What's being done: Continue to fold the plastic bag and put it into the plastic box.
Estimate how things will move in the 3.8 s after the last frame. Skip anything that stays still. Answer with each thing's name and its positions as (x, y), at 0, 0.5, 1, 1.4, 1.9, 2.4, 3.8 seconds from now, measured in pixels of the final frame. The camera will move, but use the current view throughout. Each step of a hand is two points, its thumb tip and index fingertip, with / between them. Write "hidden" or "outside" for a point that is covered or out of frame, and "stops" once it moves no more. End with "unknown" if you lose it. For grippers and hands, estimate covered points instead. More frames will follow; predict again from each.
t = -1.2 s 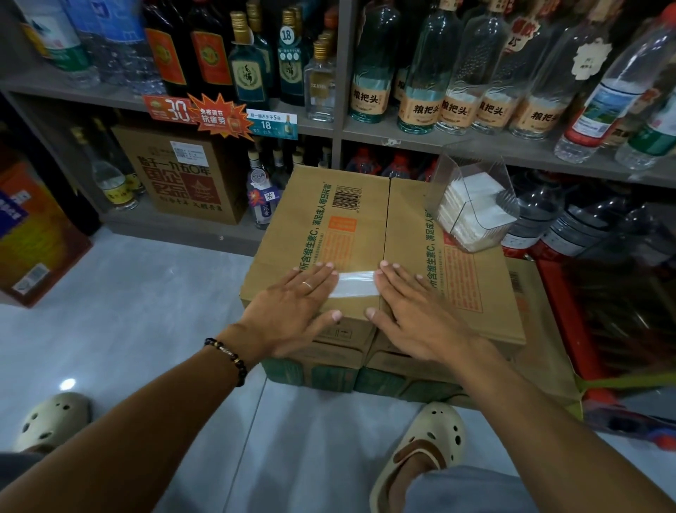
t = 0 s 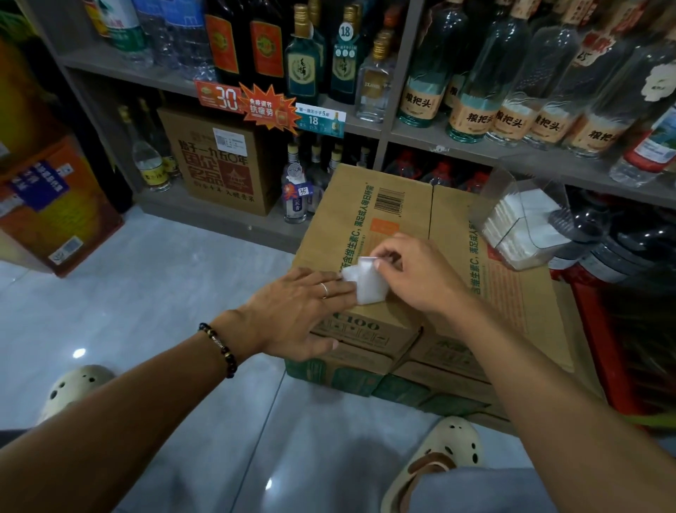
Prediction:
folded white plastic bag: (365, 281) (356, 287) (360, 286) (360, 287) (330, 298) (330, 298) (539, 225)
left hand: (336, 340)/(354, 291) (344, 309)/(340, 276) (355, 306)/(350, 284) (351, 311)/(349, 282) (287, 300)/(286, 313) (313, 296)/(313, 307) (528, 245)/(522, 185)
right hand: (376, 258)/(368, 259) (367, 281)/(371, 277) (355, 319)/(366, 272) (354, 320)/(366, 269) (341, 337)/(345, 275) (335, 300)/(355, 252) (562, 216)/(561, 201)

